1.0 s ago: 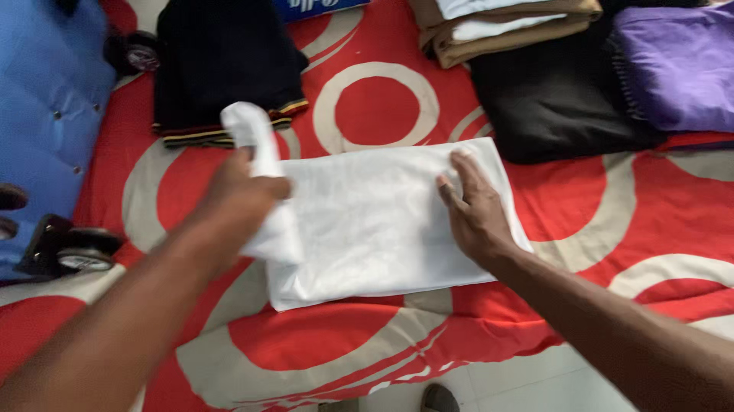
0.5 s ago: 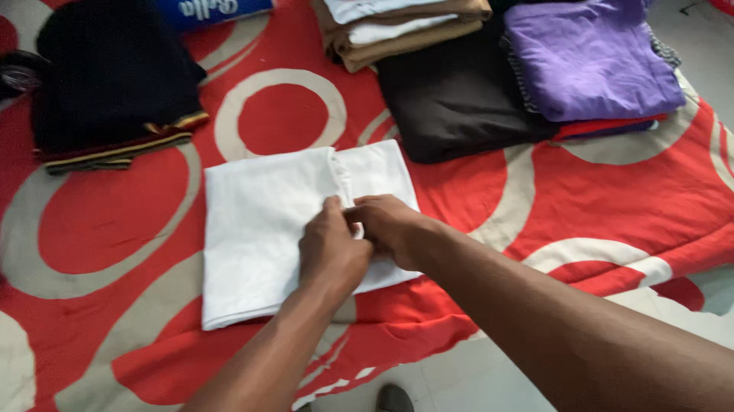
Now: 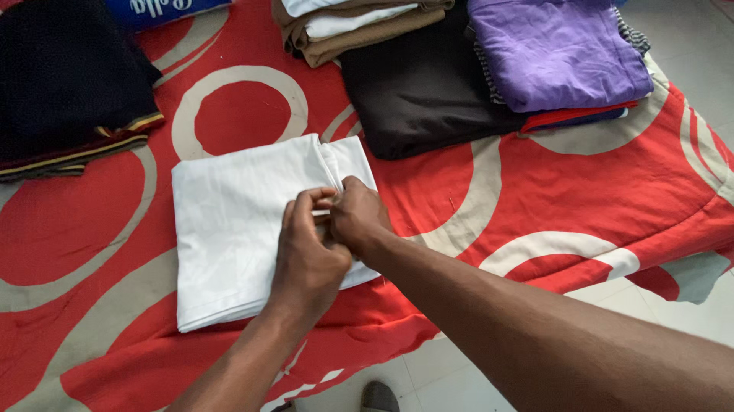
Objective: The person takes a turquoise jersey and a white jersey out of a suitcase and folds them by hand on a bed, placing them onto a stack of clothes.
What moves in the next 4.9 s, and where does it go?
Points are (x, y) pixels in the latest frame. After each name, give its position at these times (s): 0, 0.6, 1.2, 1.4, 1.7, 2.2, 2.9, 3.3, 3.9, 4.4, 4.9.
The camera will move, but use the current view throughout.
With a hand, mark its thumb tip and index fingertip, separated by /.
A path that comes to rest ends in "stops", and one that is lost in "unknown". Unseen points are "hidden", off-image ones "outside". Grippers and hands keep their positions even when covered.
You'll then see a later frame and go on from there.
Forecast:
white jersey: (270, 231) (294, 230) (291, 227) (288, 228) (288, 224) (287, 225) outside outside outside outside outside
left hand: (342, 241)/(333, 190) (316, 247)/(267, 199) (352, 226)/(322, 179) (348, 238)/(322, 193) (293, 202)/(252, 164) (248, 193)/(205, 219) outside outside outside outside outside
right hand: (332, 198)/(334, 204) (347, 238)/(358, 191) (373, 237)/(359, 203) (361, 233)/(364, 202) (338, 191)/(382, 187) (350, 169)/(365, 184) outside outside outside outside outside

